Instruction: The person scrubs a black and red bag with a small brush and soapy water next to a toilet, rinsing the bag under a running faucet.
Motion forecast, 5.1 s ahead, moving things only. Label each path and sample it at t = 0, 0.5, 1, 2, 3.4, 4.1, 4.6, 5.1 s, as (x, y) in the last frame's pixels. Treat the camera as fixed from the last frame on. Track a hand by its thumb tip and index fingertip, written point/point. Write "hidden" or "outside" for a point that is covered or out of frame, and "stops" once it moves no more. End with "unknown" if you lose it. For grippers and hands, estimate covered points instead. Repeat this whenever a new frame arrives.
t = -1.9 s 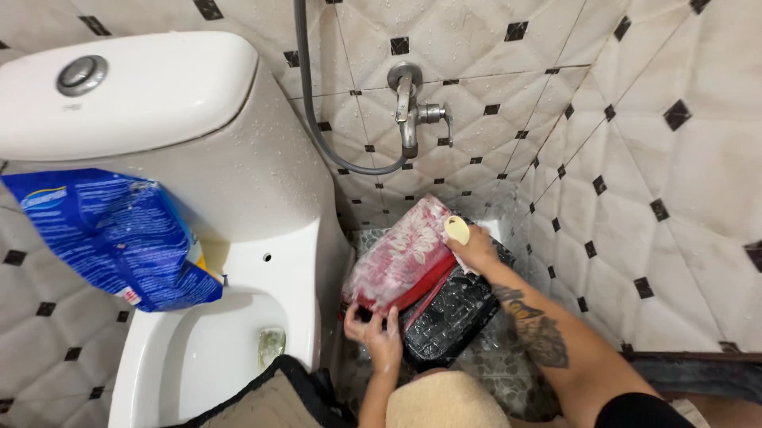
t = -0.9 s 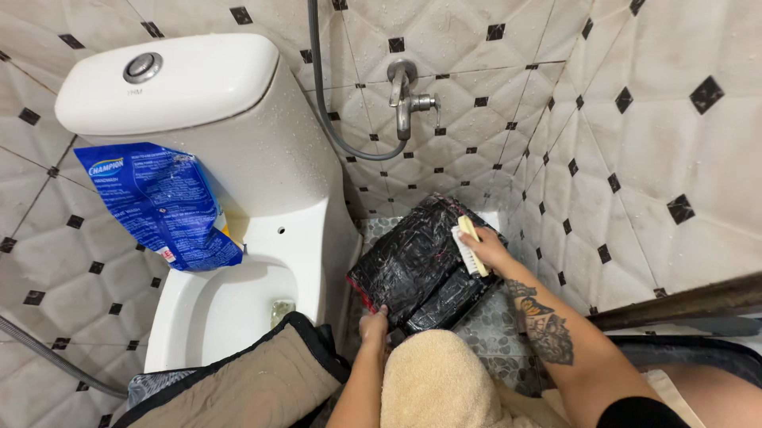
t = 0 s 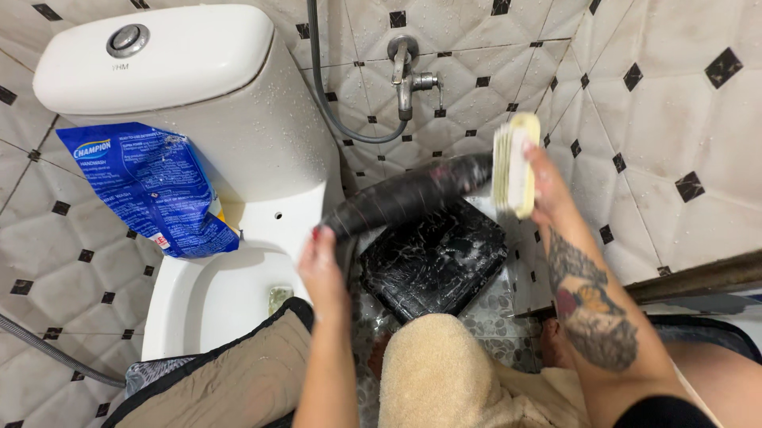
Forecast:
black and red bag: (411, 197) (429, 252) (434, 237) (433, 245) (436, 243) (444, 240) (433, 262) (438, 266)
pale yellow scrub brush: (516, 164) (503, 251) (374, 259) (381, 284) (400, 246) (526, 226) (434, 209) (408, 215)
left hand: (328, 236)/(329, 231) (397, 300)/(384, 298) (387, 290)/(379, 293) (384, 298)/(382, 297) (386, 297)/(382, 300) (394, 287)/(388, 287) (394, 312)/(395, 314) (399, 314)/(399, 317)
right hand: (531, 150)/(510, 148) (493, 243)/(511, 246) (364, 280)/(375, 245) (378, 304)/(390, 274) (391, 264)/(411, 246) (505, 226)/(536, 213) (420, 218)/(436, 198) (402, 225)/(413, 200)

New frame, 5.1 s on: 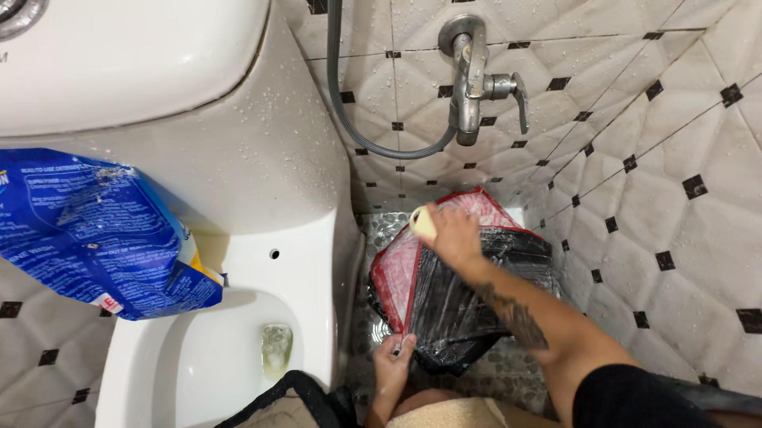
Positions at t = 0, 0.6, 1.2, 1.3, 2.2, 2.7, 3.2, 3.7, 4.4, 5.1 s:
black and red bag: (455, 279) (470, 272) (456, 280) (452, 273) (468, 268) (451, 276) (446, 272) (440, 271) (464, 264) (451, 273)
pale yellow scrub brush: (425, 225) (383, 352) (416, 221) (429, 195) (399, 285) (451, 229) (514, 250) (522, 231) (393, 283) (532, 247)
left hand: (411, 337)/(411, 341) (416, 339)/(413, 345) (413, 342)/(406, 346) (417, 325)/(405, 333) (384, 304)/(384, 301) (383, 303)/(385, 306) (380, 300)/(382, 305) (378, 300)/(379, 304) (383, 307)/(385, 306) (393, 308)/(392, 317)
right hand: (417, 237)/(430, 206) (383, 366)/(381, 311) (411, 236)/(423, 205) (423, 193)/(433, 181) (396, 307)/(403, 281) (441, 248)/(475, 239) (501, 270)/(511, 246) (496, 245)/(518, 242) (400, 306)/(384, 282) (525, 258)/(544, 229)

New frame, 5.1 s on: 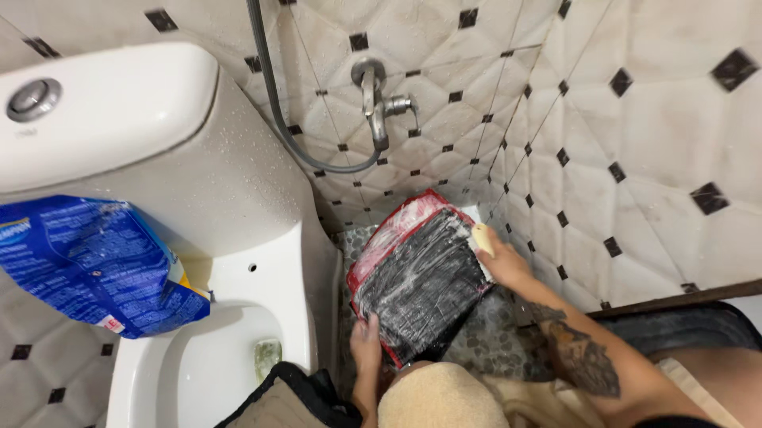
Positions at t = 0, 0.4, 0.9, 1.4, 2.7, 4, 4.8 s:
black and red bag: (419, 276) (417, 249) (442, 263) (428, 279) (420, 274) (402, 266) (405, 267)
pale yellow scrub brush: (483, 241) (492, 199) (526, 130) (444, 217) (444, 252) (410, 247) (421, 217)
left hand: (374, 315)/(375, 324) (369, 299)/(361, 298) (318, 289)/(291, 295) (380, 308)/(368, 319) (367, 307)/(359, 316) (391, 322)/(384, 324) (387, 327)/(383, 325)
right hand: (478, 252)/(491, 225) (483, 214)/(495, 192) (516, 131)/(503, 135) (420, 245)/(424, 225) (435, 269)/(439, 258) (399, 267)/(418, 243) (407, 235)/(426, 213)

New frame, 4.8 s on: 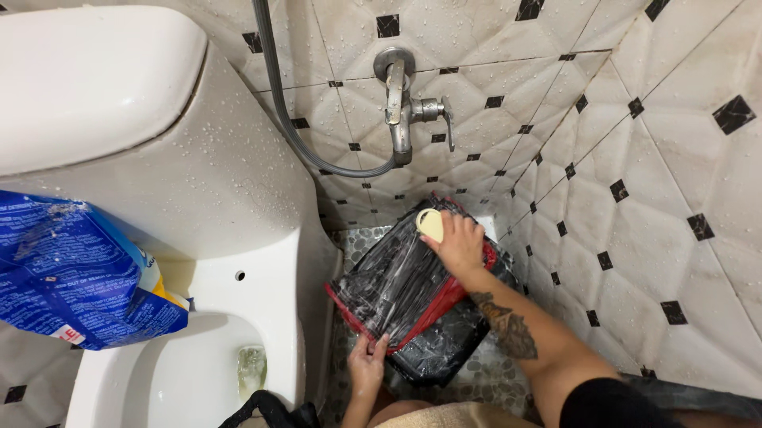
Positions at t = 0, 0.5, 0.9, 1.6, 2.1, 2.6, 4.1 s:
black and red bag: (407, 276) (406, 281) (401, 283) (420, 263) (420, 263) (420, 263) (414, 273)
pale yellow scrub brush: (431, 227) (425, 220) (431, 232) (430, 321) (430, 321) (430, 321) (403, 240)
chrome faucet lever: (395, 92) (395, 92) (395, 92) (402, 68) (417, 71) stops
left hand: (382, 341)/(378, 338) (380, 342)/(375, 339) (379, 338)/(375, 338) (396, 210)/(399, 205) (393, 207)/(400, 202) (385, 223)/(407, 215) (398, 316)/(400, 306)
right hand: (415, 247)/(438, 225) (403, 248)/(430, 222) (417, 252)/(440, 225) (385, 94)/(406, 45) (459, 154)/(454, 150) (401, 208)/(398, 211) (408, 240)/(392, 236)

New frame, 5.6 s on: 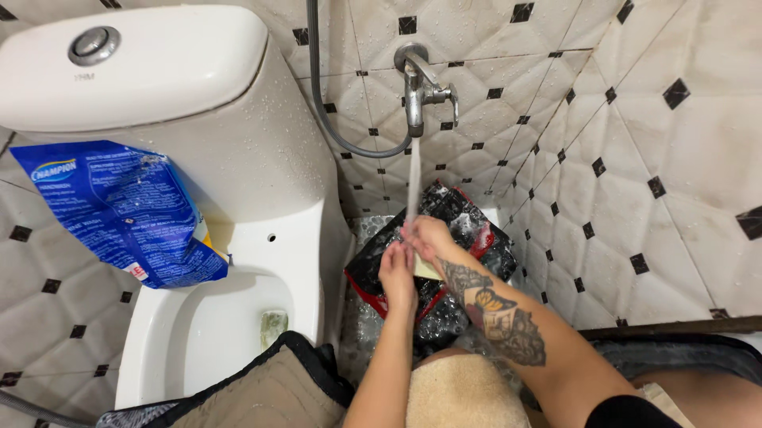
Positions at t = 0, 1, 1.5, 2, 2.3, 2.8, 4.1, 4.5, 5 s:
black and red bag: (423, 252) (423, 252) (418, 248) (411, 263) (412, 263) (413, 267) (417, 259) stops
pale yellow scrub brush: (426, 266) (426, 266) (415, 255) (453, 217) (395, 251) (434, 213) (392, 283) (373, 305) (363, 301)
left hand: (397, 251)/(398, 246) (409, 222)/(406, 215) (393, 292)/(386, 295) (382, 303)/(383, 303) (381, 310)/(380, 306) stops
right hand: (411, 223)/(407, 218) (437, 135)/(449, 115) (418, 277)/(423, 243) (435, 238)/(449, 227) (392, 264)/(402, 257) (417, 234)/(419, 223) (392, 287)/(399, 273) (383, 306)/(385, 292) (373, 298)/(374, 284)

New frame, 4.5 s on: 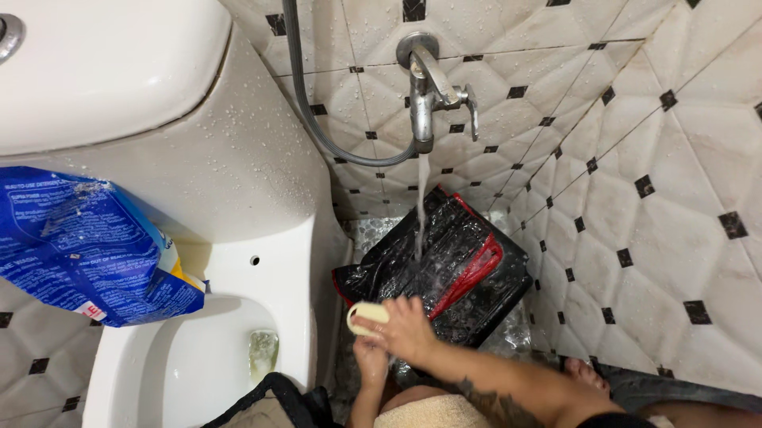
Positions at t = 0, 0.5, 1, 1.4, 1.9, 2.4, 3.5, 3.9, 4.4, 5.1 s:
black and red bag: (419, 262) (418, 263) (414, 261) (412, 263) (434, 274) (436, 274) (435, 276) (435, 275) (436, 273) (428, 284)
pale yellow scrub brush: (369, 317) (358, 313) (380, 311) (455, 207) (410, 256) (385, 288) (415, 280) (358, 333) (370, 326) (459, 204)
left hand: (384, 322)/(382, 318) (378, 325)/(376, 319) (375, 327)/(374, 320) (389, 306)/(373, 290) (381, 322)/(382, 319) (389, 331)/(386, 322) (384, 331)/(382, 322) stops
right hand: (380, 323)/(381, 305) (368, 314)/(369, 297) (390, 318)/(387, 300) (445, 225)/(456, 192) (409, 283)/(427, 272) (390, 306)/(399, 291) (417, 298)/(427, 292) (368, 338)/(378, 319) (380, 336)/(378, 327) (444, 218)/(454, 202)

